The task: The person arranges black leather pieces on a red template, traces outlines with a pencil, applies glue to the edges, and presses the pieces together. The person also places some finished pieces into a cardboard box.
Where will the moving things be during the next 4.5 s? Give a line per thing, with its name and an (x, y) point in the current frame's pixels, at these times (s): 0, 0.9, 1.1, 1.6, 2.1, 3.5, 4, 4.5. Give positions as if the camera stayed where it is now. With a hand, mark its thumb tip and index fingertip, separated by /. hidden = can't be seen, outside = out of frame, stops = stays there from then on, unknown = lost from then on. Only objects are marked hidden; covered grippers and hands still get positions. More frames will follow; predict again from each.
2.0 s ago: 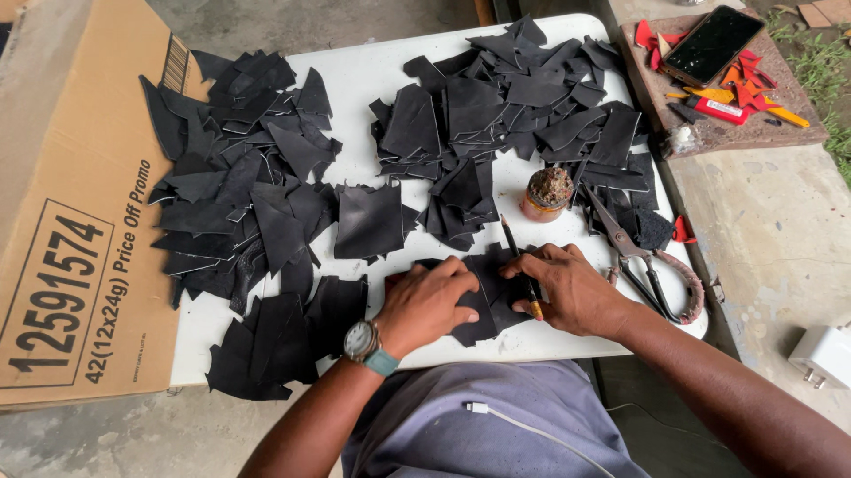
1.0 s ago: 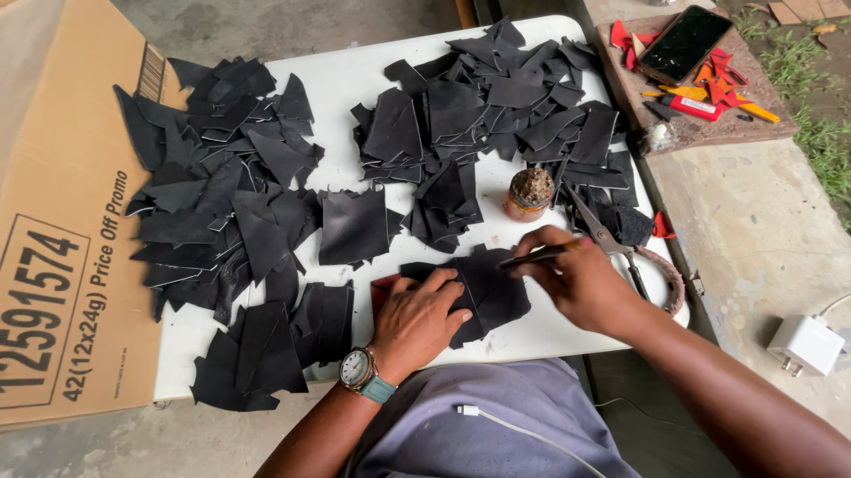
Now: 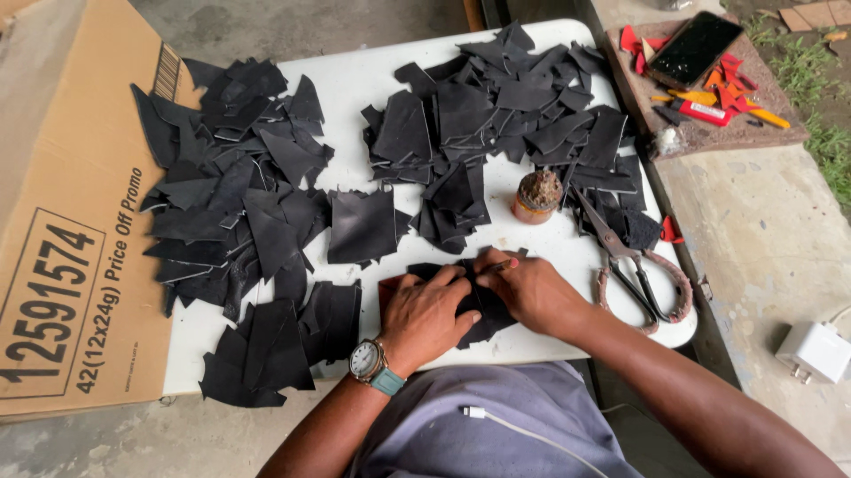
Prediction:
black pencil: (497, 268) (501, 294) (503, 294) (512, 288) (496, 280) (500, 301) (555, 254) (539, 251)
pair of angular black leather pieces: (493, 305) (495, 275) (493, 273) (494, 272) (492, 269) (496, 281) (500, 291) (500, 291)
left hand: (477, 316)/(465, 289) (476, 323)/(464, 293) (477, 323)/(465, 291) (477, 322)/(464, 289) (477, 322)/(465, 290) (476, 324)/(464, 295) (457, 318)/(432, 271) (418, 288)/(400, 265)
right hand: (485, 281)/(482, 268) (491, 315)/(494, 301) (494, 321)/(497, 309) (493, 309)/(494, 300) (486, 299)/(488, 284) (491, 322)/(497, 309) (556, 299)/(567, 267) (562, 304)/(566, 246)

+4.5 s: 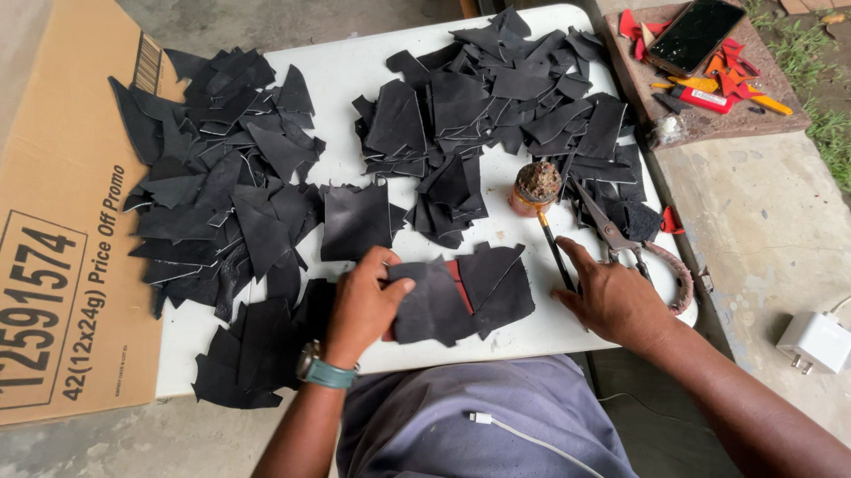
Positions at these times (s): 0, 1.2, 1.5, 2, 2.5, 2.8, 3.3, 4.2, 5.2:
pair of angular black leather pieces: (496, 285) (493, 291) (492, 290) (495, 287) (500, 281) (510, 279) (518, 279) (513, 276) (470, 273)
squarish black leather piece: (429, 301) (393, 291) stops
left hand: (413, 282)/(395, 260) (482, 273)/(479, 251) (480, 268)/(479, 251) (489, 297)/(480, 254) (499, 290)/(495, 261) (504, 283)/(513, 262) (515, 281)/(524, 263) (501, 274)/(518, 265) (475, 277)/(456, 259)
right hand: (561, 296)/(564, 237) (505, 320)/(523, 250) (504, 320)/(520, 249) (503, 321)/(522, 250) (512, 318)/(529, 268) (526, 301)/(529, 263) (539, 290)/(532, 261) (539, 273)/(531, 250) (557, 221)/(582, 156)

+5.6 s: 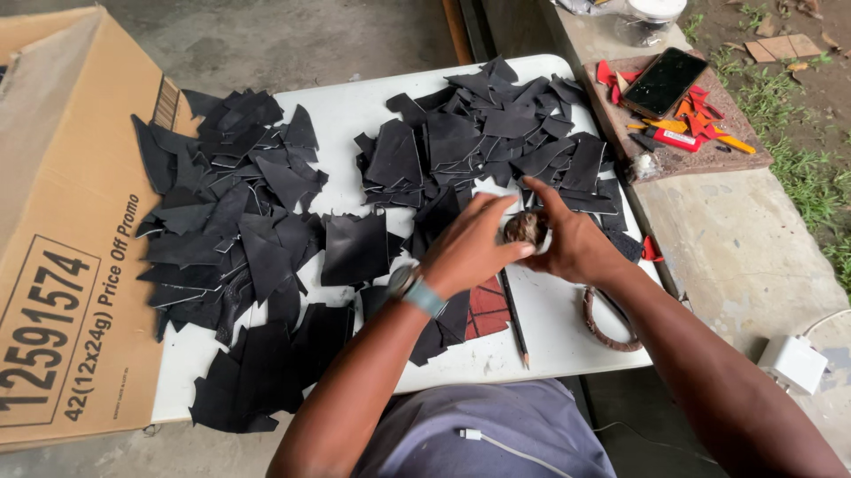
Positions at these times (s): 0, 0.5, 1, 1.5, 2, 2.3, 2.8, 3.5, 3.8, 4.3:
small glue jar: (527, 239) (534, 241) (552, 247) (545, 248) (555, 249) stops
glue-crusted jar lid: (524, 227) (509, 161) (516, 218) (515, 238) stops
pair of angular black leather pieces: (449, 319) (449, 319) (449, 319) (454, 290) (470, 301) (483, 297) (475, 302) (491, 275) (504, 286) (495, 260)
left hand: (522, 249)/(512, 205) (523, 170)/(505, 157) (526, 200)/(519, 183) (462, 305)/(431, 278) (466, 294)/(456, 275) (480, 317)/(463, 288) (479, 302)/(497, 275) (472, 276)/(482, 236) (478, 286)/(493, 242) (475, 263)/(487, 221)
right hand: (519, 264)/(534, 175) (529, 265)/(552, 189) (549, 274)/(547, 239) (541, 285)/(543, 246) (569, 290)/(555, 238) (580, 274)/(573, 236) (580, 256)/(580, 198) (553, 291)/(541, 237) (553, 284)/(540, 210) (519, 372)/(483, 328)

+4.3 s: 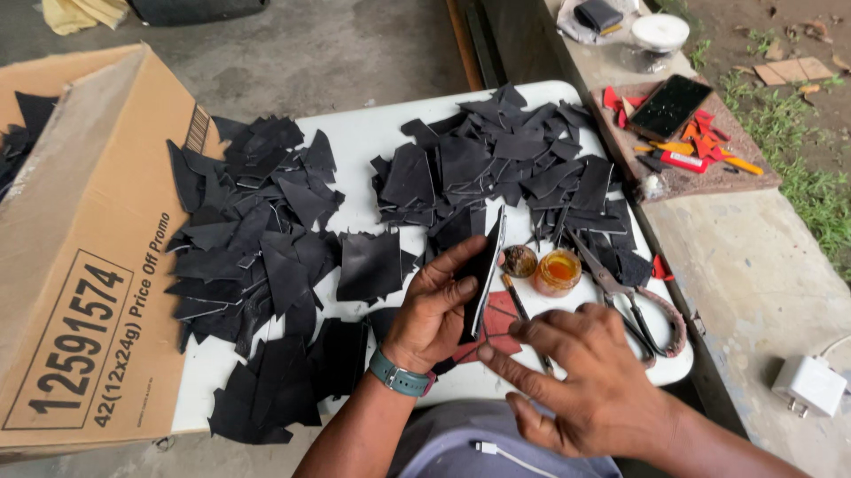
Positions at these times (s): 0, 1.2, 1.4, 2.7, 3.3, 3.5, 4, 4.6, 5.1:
pair of angular black leather pieces: (481, 276) (486, 290) (491, 294) (490, 312) (490, 307) (490, 296) (477, 298) (479, 331) (471, 310)
left hand: (472, 282)/(482, 242) (474, 295)/(487, 264) (479, 300)/(494, 267) (479, 319)/(497, 284) (479, 312)/(498, 277) (477, 308)/(491, 269) (467, 308)/(476, 267) (463, 340)/(484, 299) (464, 322)/(474, 284)
right hand: (512, 385)/(475, 341) (558, 299)/(550, 260) (563, 308)/(545, 243) (554, 318)/(524, 258) (544, 339)/(509, 283) (532, 356)/(494, 309) (515, 394)/(478, 363) (537, 327)/(512, 275) (503, 378)/(468, 339)

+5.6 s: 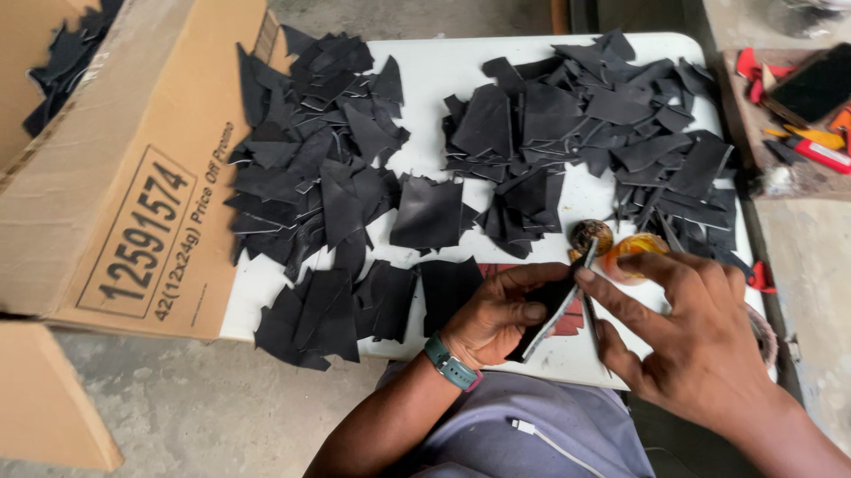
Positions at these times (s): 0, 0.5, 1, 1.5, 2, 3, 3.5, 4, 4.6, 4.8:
pair of angular black leather pieces: (551, 305) (545, 305) (542, 277) (381, 257) (286, 245) (267, 277) (241, 294) (241, 294) hidden hidden
squarish black leather piece: (448, 291) (448, 291) (448, 291) (448, 291) (448, 291) (448, 291) (457, 297) (455, 279) (221, 266) (233, 267)
red template with black lines: (564, 316) (564, 316) (564, 316) (564, 316) (512, 297) (526, 296) (541, 293) (421, 316) stops
left hand: (541, 304)/(565, 270) (532, 305)/(560, 268) (529, 284)/(544, 243) (372, 261)/(376, 224) (273, 249)/(266, 217) (262, 280)/(252, 257) (450, 322)/(422, 277) (445, 301)/(438, 270) (208, 268)/(202, 240) (216, 274)/(211, 245)
right hand: (604, 330)/(585, 277) (614, 306)/(596, 248) (565, 377)/(529, 332) (528, 347)/(523, 252) (517, 339)/(508, 238) (510, 331)/(504, 234) (493, 320)/(471, 227) (499, 268)/(494, 194) (512, 282)/(510, 204) (513, 288)/(508, 217)

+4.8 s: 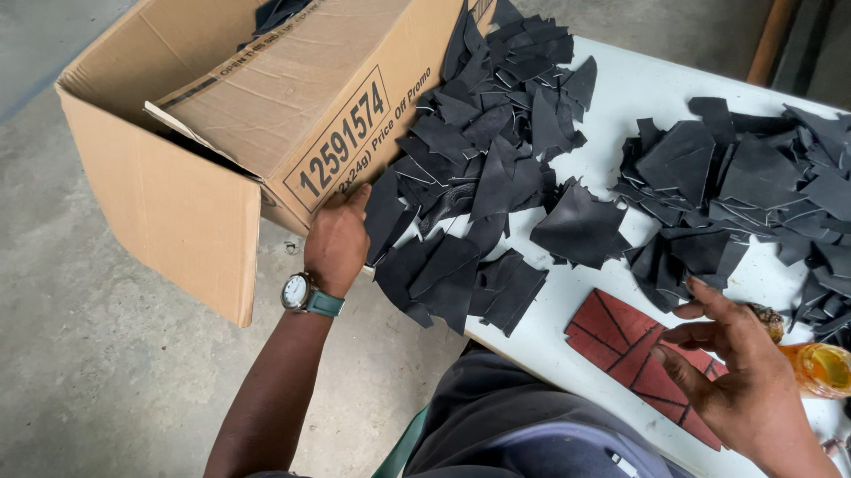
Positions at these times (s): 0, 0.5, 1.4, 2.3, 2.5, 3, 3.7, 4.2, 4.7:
small glue jar: (818, 370) (818, 370) (831, 370) (812, 339) (813, 344) (847, 345) stops
glue-crusted jar lid: (763, 321) (763, 321) (780, 330) outside outside outside stops
small black leather scrap: hidden hidden hidden hidden hidden (693, 251) (738, 359) (741, 376) (750, 410)
red template with black lines: (641, 364) (661, 364) (841, 406) stops
left hand: (358, 216)/(365, 187) (367, 243)/(378, 208) (779, 330)/(800, 307) (633, 224)/(625, 188) (613, 220)/(606, 179) (720, 266)/(701, 228) (742, 361)/(735, 341) (737, 364)/(742, 345) (759, 404)/(780, 413)
right hand: (662, 359)/(696, 286) (662, 415)/(689, 343) (804, 391)/outside (793, 368)/outside (797, 371)/outside (809, 393)/outside (760, 385)/(837, 344) (797, 400)/(813, 351) (788, 421)/(801, 351)

